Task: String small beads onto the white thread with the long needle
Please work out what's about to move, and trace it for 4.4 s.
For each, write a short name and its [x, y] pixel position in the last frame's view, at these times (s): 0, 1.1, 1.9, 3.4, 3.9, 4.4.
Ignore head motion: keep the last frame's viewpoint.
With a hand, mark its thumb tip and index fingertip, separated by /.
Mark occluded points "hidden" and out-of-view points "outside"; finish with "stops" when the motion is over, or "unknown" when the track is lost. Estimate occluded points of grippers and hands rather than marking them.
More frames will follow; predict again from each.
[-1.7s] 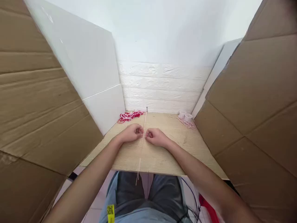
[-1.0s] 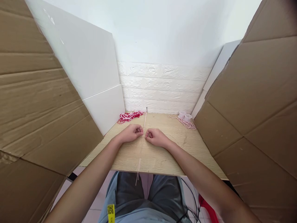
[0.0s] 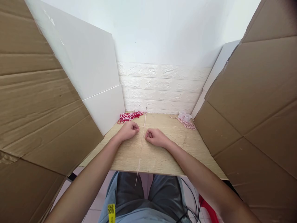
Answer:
left hand: [139, 131]/[139, 132] [134, 127]/[134, 128] [129, 123]/[128, 123] [122, 116]/[122, 116] [122, 115]/[122, 116] [125, 119]/[124, 120]

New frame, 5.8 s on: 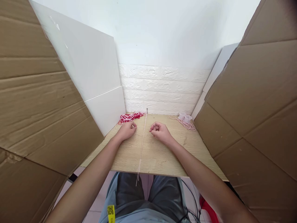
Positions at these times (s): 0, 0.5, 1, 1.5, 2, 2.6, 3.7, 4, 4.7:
left hand: [137, 128]/[137, 128] [136, 128]/[136, 129] [134, 127]/[134, 128] [142, 134]/[142, 136] [138, 133]/[138, 135] [143, 132]/[141, 135] [141, 127]/[139, 133] [144, 129]/[140, 134] [148, 132]/[146, 140]
right hand: [152, 133]/[151, 130] [153, 131]/[153, 129] [153, 136]/[151, 135] [147, 138]/[148, 137] [149, 138]/[151, 139] [147, 137]/[147, 136] [149, 136]/[149, 136] [148, 136]/[147, 134] [145, 128]/[149, 134]

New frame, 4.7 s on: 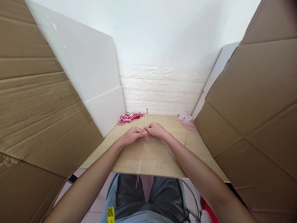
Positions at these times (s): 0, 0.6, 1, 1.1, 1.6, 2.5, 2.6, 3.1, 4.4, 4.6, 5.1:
left hand: [148, 133]/[146, 140] [140, 132]/[142, 131] [143, 135]/[145, 133] [144, 135]/[145, 132] [144, 134]/[143, 136] [142, 132]/[143, 132] [143, 132]/[143, 132] [141, 132]/[142, 134] [140, 131]/[140, 133] stops
right hand: [145, 129]/[149, 135] [143, 134]/[146, 136] [145, 136]/[147, 136] [145, 135]/[146, 136] [144, 135]/[147, 136] [147, 132]/[146, 133] [146, 133]/[146, 133] [147, 133]/[147, 134] [150, 131]/[149, 132] stops

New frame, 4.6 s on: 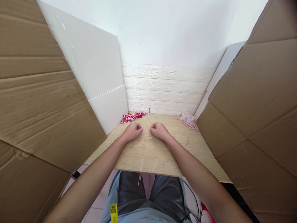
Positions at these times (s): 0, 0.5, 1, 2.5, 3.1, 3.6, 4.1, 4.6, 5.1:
left hand: [141, 129]/[141, 131] [141, 130]/[141, 132] [140, 129]/[141, 130] [136, 124]/[136, 125] [132, 120]/[132, 122] [142, 125]/[141, 127] [147, 132]/[147, 136] [146, 130]/[147, 123] [147, 130]/[146, 131]
right hand: [152, 130]/[152, 131] [152, 130]/[152, 131] [151, 129]/[151, 131] [152, 126]/[153, 125] [180, 117]/[179, 114] [159, 120]/[157, 117] [144, 129]/[144, 129] [145, 129]/[148, 123] [148, 130]/[148, 124]

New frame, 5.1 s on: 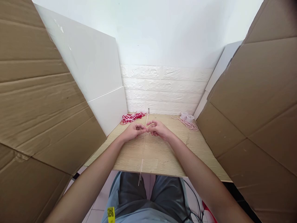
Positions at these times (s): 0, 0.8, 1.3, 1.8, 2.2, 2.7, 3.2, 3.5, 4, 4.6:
left hand: [147, 131]/[146, 131] [145, 130]/[143, 131] [144, 131]/[143, 131] [143, 132]/[137, 135] [140, 128]/[136, 132] stops
right hand: [148, 131]/[148, 125] [173, 111]/[172, 108] [198, 105]/[195, 106] [181, 129]/[183, 127] [178, 127]/[178, 125] [148, 135]/[147, 133] [152, 132]/[151, 132] [151, 137]/[152, 138] [154, 139]/[154, 139] [159, 139]/[161, 140]

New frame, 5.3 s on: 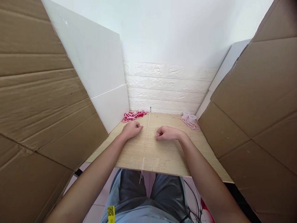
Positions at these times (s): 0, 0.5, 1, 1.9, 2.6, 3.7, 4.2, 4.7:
left hand: [143, 127]/[138, 131] [143, 127]/[138, 131] [142, 126]/[138, 131] [144, 135]/[143, 135] [139, 117]/[137, 121] [143, 134]/[146, 132] [145, 135]/[146, 135] [140, 118]/[138, 121]
right hand: [159, 140]/[160, 140] [159, 138]/[160, 139] [154, 141]/[154, 142] [151, 139]/[152, 141] stops

